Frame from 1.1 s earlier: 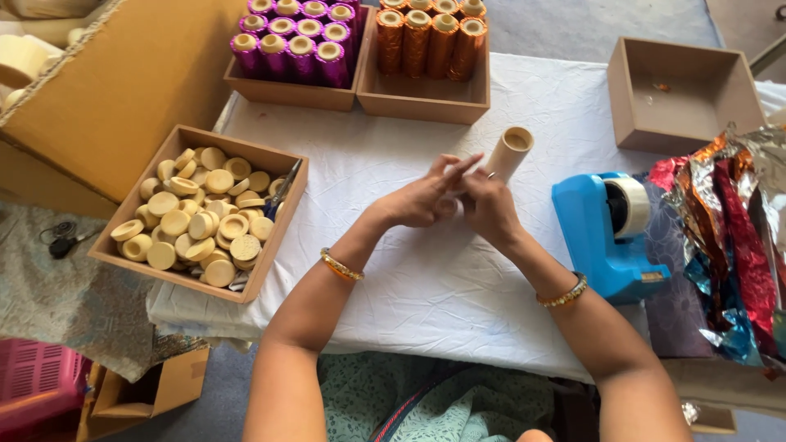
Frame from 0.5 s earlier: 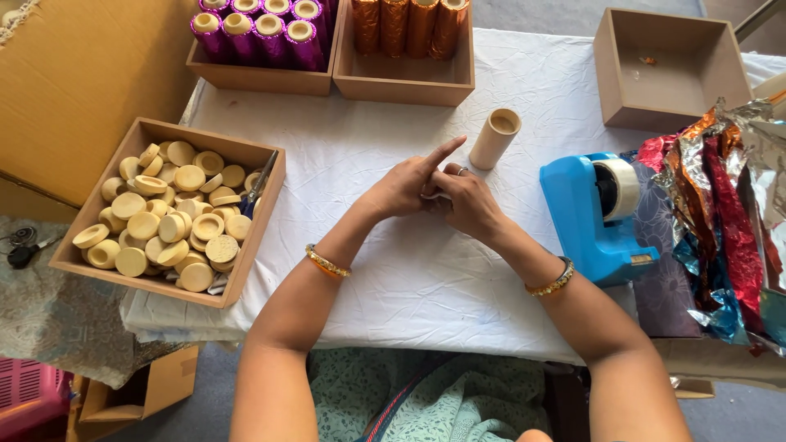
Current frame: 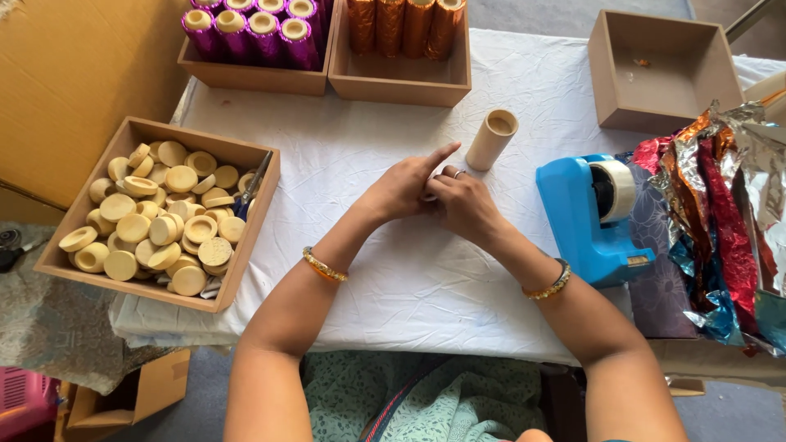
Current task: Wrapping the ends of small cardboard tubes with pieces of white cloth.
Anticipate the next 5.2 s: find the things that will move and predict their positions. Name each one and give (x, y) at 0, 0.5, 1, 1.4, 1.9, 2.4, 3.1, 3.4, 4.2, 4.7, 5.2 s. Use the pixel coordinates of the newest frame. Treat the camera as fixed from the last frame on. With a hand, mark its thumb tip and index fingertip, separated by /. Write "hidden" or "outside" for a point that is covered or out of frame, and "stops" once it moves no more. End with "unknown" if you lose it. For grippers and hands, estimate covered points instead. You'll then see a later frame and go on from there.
small white cloth piece: (432, 187) (445, 184) (432, 195) (437, 185) (445, 173) (397, 133) (441, 161) (456, 161) (435, 160) (431, 174) (448, 165)
left hand: (435, 208)/(458, 136) (429, 208)/(455, 135) (429, 202)/(463, 137) (431, 207)/(458, 133) (438, 205)/(460, 128) (400, 126)/(390, 130) (436, 151)/(451, 164) (454, 159)/(463, 153) (429, 149)/(448, 157) (427, 154)/(448, 160) (441, 154)/(461, 157)
right hand: (434, 204)/(430, 196) (449, 177)/(448, 171) (440, 193)/(435, 190) (426, 205)/(423, 196) (450, 167)/(453, 158) (437, 195)/(438, 196) (430, 190)/(434, 181) (446, 175)/(449, 166) (434, 186)/(432, 180) (435, 188)/(433, 188) (438, 191)/(440, 189)

